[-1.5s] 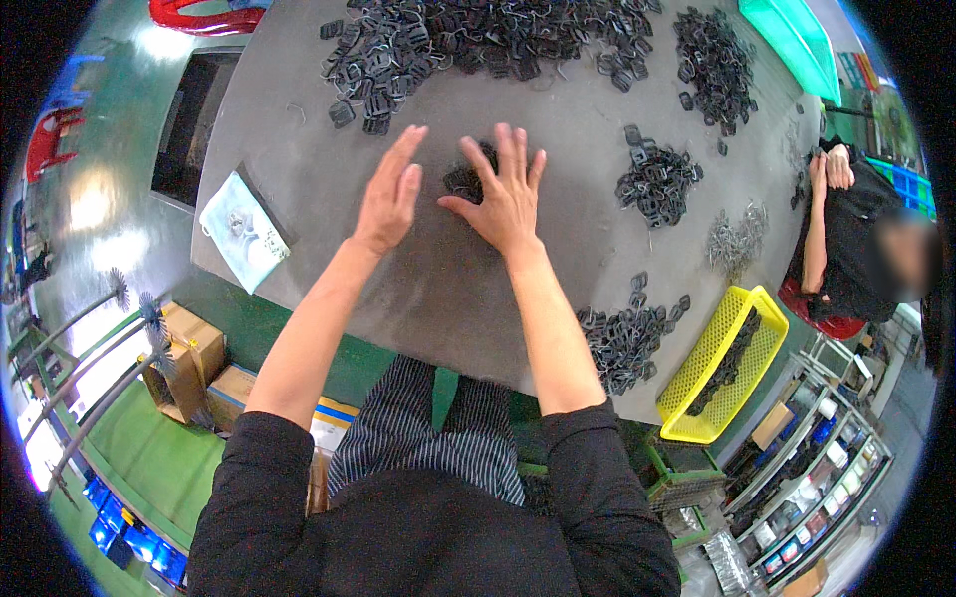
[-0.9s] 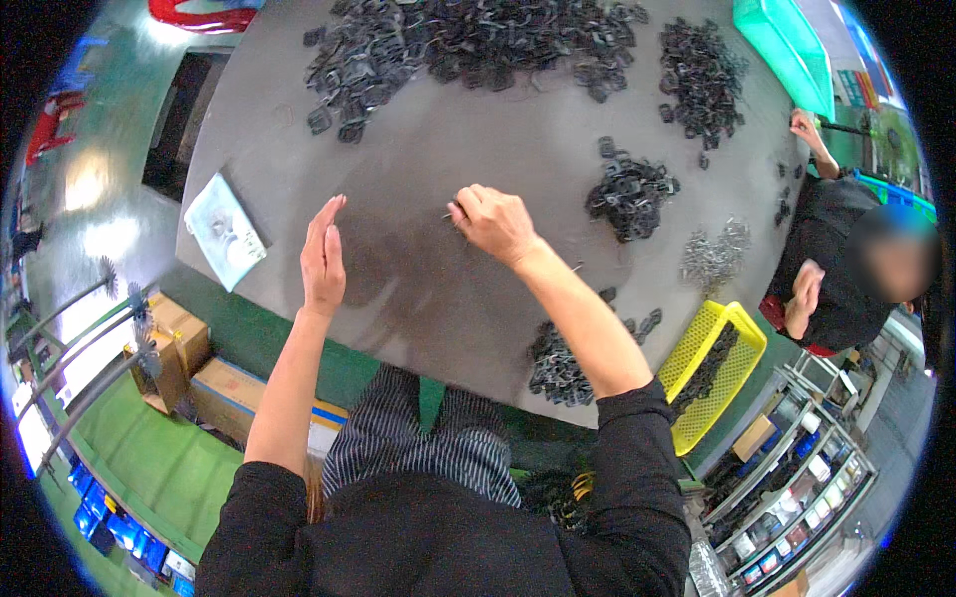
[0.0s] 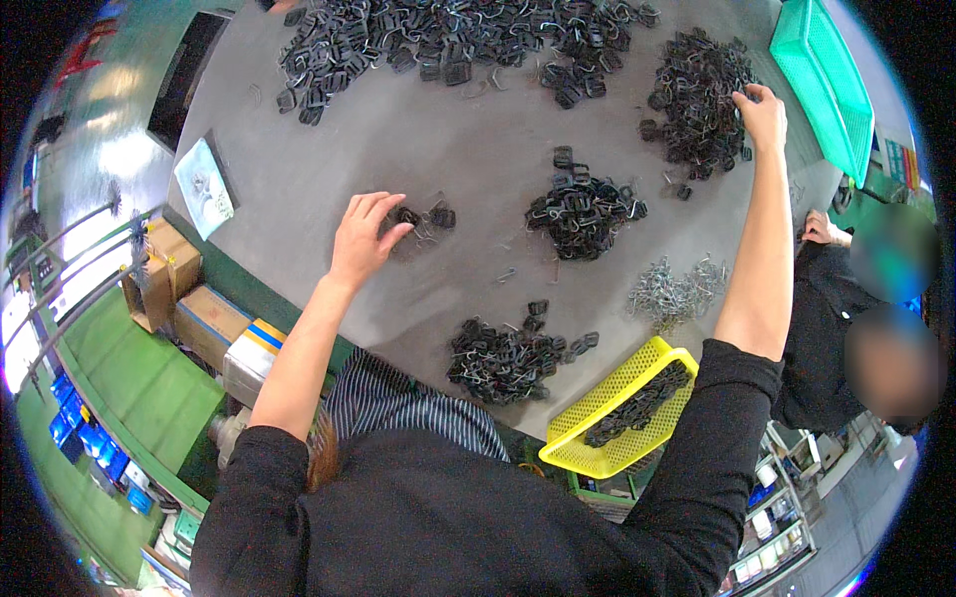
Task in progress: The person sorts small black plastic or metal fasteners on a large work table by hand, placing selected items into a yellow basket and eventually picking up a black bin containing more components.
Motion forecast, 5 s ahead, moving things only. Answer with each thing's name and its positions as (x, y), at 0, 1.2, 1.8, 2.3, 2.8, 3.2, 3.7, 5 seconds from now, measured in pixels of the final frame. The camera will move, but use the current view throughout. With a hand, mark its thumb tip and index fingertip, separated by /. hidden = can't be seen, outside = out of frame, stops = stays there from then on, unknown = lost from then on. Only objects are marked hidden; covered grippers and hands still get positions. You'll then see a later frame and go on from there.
small bunch of black buckles: (424, 221) (398, 253) (590, 175) hidden hidden hidden hidden hidden
left hand: (405, 223)/(400, 198) (390, 247)/(400, 224) (405, 213)/(388, 169) (461, 219)/(452, 171) (348, 181)/(350, 145) (314, 195)/(303, 153) (339, 210)/(330, 154) (227, 211)/(176, 186)
right hand: (736, 89)/(751, 83) (402, 263)/(399, 242) (587, 175)/(597, 167) (743, 110)/(752, 111) (567, 281)/(571, 272) (524, 264)/(566, 266) (385, 223)/(409, 198) (250, 128)/(249, 93)

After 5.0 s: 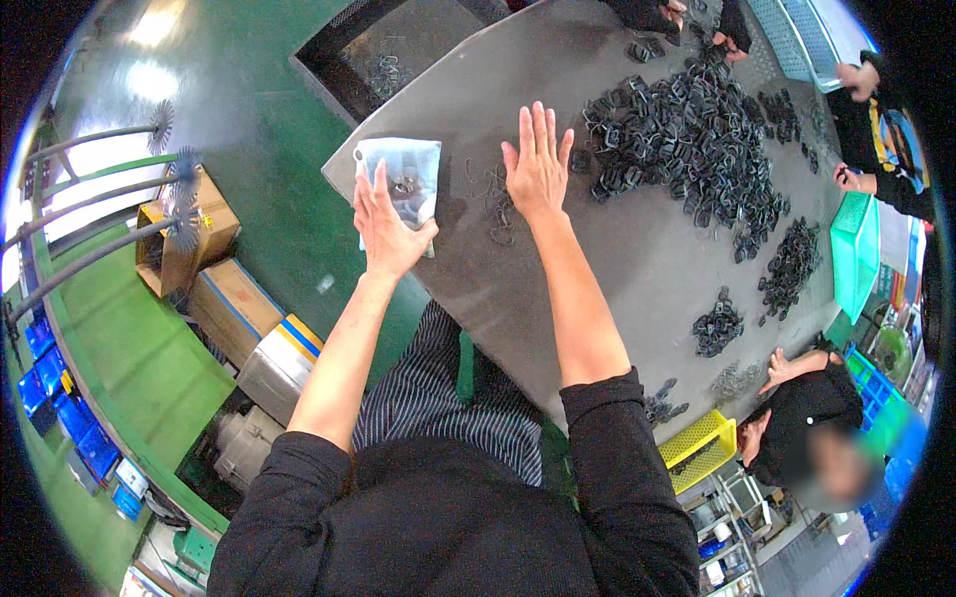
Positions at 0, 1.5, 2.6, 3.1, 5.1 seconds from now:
nearly empty black plastic bin: (391, 57) (391, 57) (391, 57) (391, 57) (314, 51)
left hand: (427, 223)/(379, 163) (650, 354)/(692, 349) (492, 373)/(503, 346) (506, 363)/(518, 336) (234, 63)/(264, 47)
right hand: (504, 150)/(527, 114) (693, 393)/(711, 415) (714, 353)/(730, 360) (725, 362)/(737, 361) (290, 134)/(292, 137)

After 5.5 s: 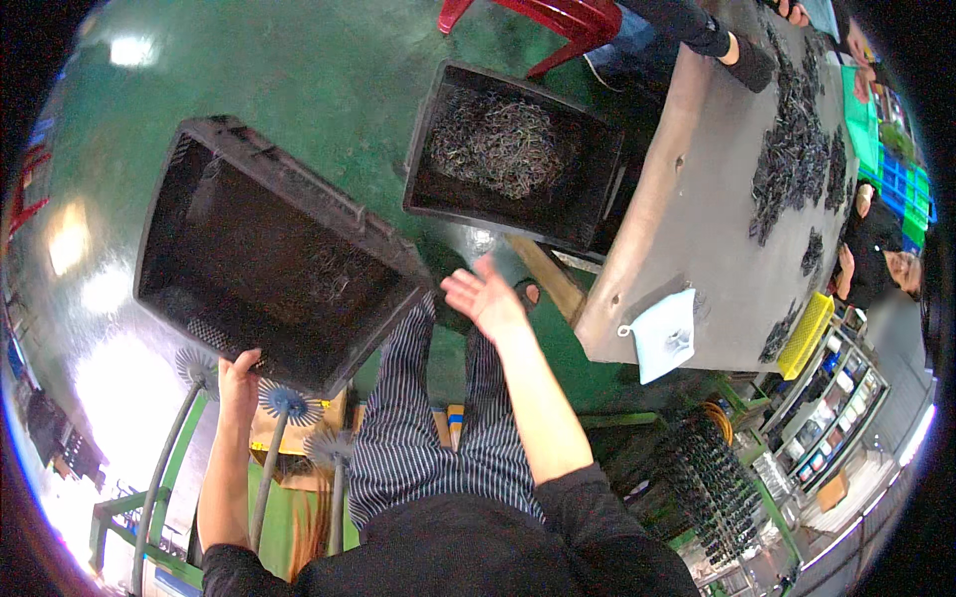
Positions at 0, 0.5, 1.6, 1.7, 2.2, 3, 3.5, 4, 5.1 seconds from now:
nearly empty black plastic bin: (276, 257) (265, 289) (377, 137) (432, 146) (503, 165) (583, 194) stops
black plastic bin of metal hooks: (515, 157) (497, 150) (500, 401) (509, 411) (543, 425) (803, 561) (811, 451) (814, 396) (757, 363)
left hand: (256, 357)/(247, 335) (243, 382)/(235, 360) (299, 172)/(300, 138) (355, 167)/(357, 131) (457, 166)/(454, 136) (742, 367)/(693, 257) (702, 374)/(703, 351) (673, 404)/(666, 383) (668, 418)/(662, 395)
right hand: (483, 258)/(460, 266) (506, 210)/(506, 212) (507, 447)/(512, 423) (509, 453)/(516, 429) (499, 463)/(504, 445) (688, 461)/(685, 454) (747, 401)/(744, 403) (741, 365)/(736, 343) (809, 262)/(819, 248)

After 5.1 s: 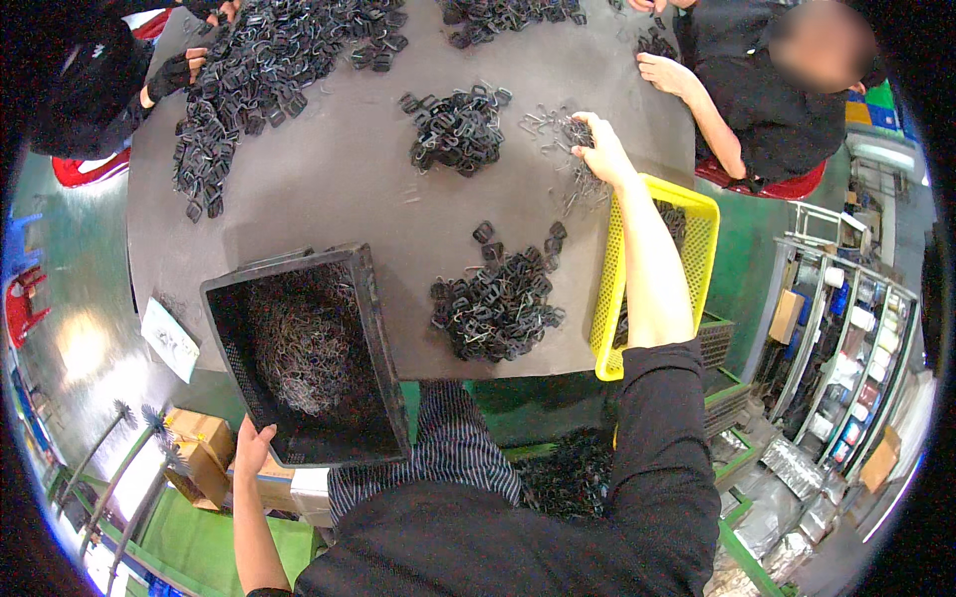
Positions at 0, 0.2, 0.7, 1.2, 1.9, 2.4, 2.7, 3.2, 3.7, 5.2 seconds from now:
black plastic bin of metal hooks: (306, 355) (308, 355) (328, 340) (328, 333) (303, 362) (301, 371) (301, 369) (302, 369) (303, 366) (306, 362)
bunch of silver metal hooks: (575, 142) (588, 135) (498, 230) (287, 401) hidden hidden hidden hidden hidden hidden
small bunch of leftover metal hooks: hidden hidden (419, 470) (419, 470) (561, 132) (567, 118) (565, 117) (561, 127) (561, 124) (548, 148)
left hand: (272, 431)/(265, 404) (273, 428)/(266, 400) (281, 409)/(275, 380) (283, 402)/(279, 371) (269, 436)/(262, 408) (271, 439)/(266, 416) (272, 437)/(267, 415) (272, 439)/(266, 415) (272, 436)/(266, 413) (274, 430)/(268, 407)
right hand: (574, 149)/(573, 115) (586, 142)/(587, 109) (494, 240)/(472, 171) (309, 367)/(288, 343) (548, 143)/(597, 155) (545, 121)/(573, 110) (535, 112)/(565, 101) (530, 136)/(579, 128) (552, 134)/(563, 137) (544, 154)/(556, 159)

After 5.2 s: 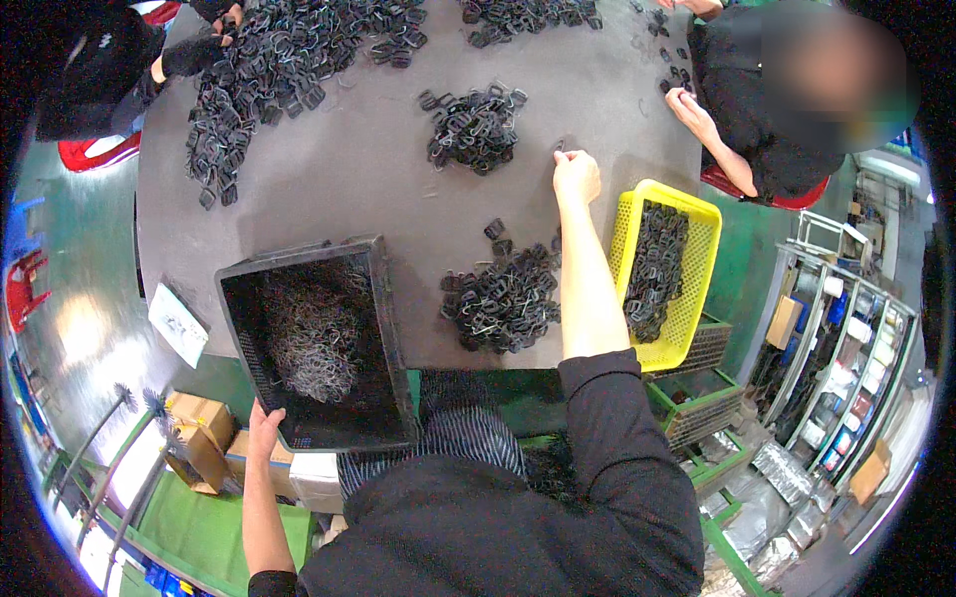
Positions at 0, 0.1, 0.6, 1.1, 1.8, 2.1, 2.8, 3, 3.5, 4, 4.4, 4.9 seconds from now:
black plastic bin of metal hooks: (315, 346) (317, 345) (325, 339) (345, 317) (299, 421) (290, 446) (298, 274) (288, 239) (301, 194) (282, 272) hidden hidden
small bunch of leftover metal hooks: (565, 151) (566, 155) (570, 162) (319, 376) hidden hidden hidden hidden hidden hidden hidden hidden
left hand: (281, 413)/(275, 389) (281, 412)/(276, 388) (283, 406)/(277, 382) (288, 395)/(277, 365) (318, 474)/(294, 451) (314, 488)/(298, 480) (370, 417)/(356, 412) (355, 413)/(343, 407) (340, 401)/(325, 396) (339, 413)/(329, 405) (313, 432)/(309, 417) (319, 355)/(325, 332)
right hand: (558, 154)/(569, 159) (559, 158)/(569, 162) (563, 163)/(573, 163) (376, 328)/(381, 316) (398, 404)/(384, 380) (355, 420)/(348, 406) (343, 267)/(345, 264) (333, 233)/(335, 227) (339, 180)/(340, 173) (335, 301)/(342, 289) (340, 392)/(337, 375) (444, 302)/(442, 287)

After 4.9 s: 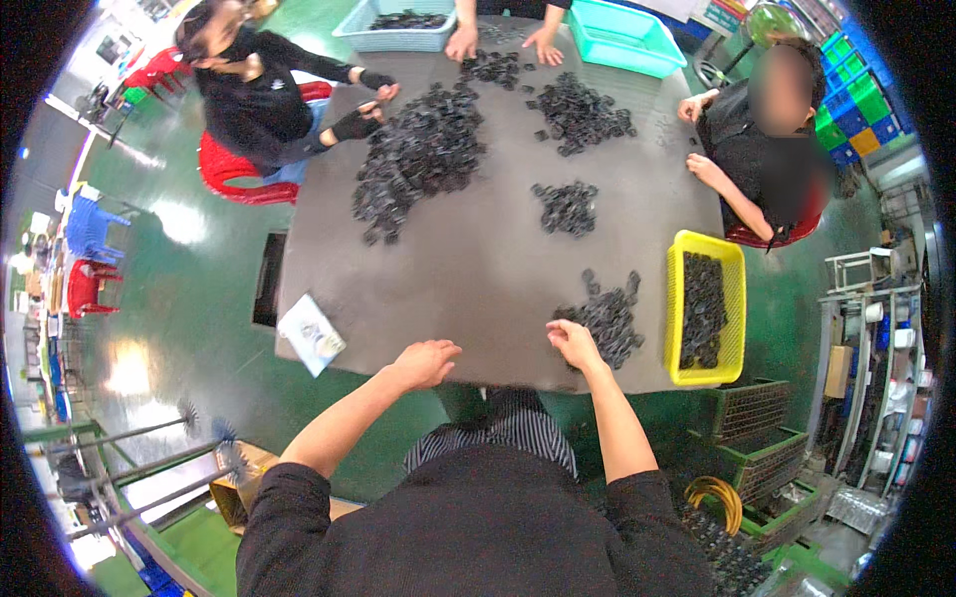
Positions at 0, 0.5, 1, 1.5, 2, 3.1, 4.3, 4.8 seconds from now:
black buckle with hook: hidden (538, 194) (538, 194) (538, 194) (538, 194) (537, 201) (551, 275) (541, 235)
left hand: (451, 368)/(457, 354) (497, 270)/(502, 262) (511, 202)/(516, 195) (493, 218)/(500, 213) (488, 215)/(496, 211) (536, 211)/(536, 199) (545, 273)/(554, 273) (530, 231)/(536, 228)
right hand: (551, 336)/(549, 326) (566, 180)/(564, 178) (531, 148)/(534, 141) (526, 119)/(532, 108) (497, 110)/(495, 107) (606, 215)/(608, 205) (569, 293)/(572, 292) (599, 205)/(599, 194)

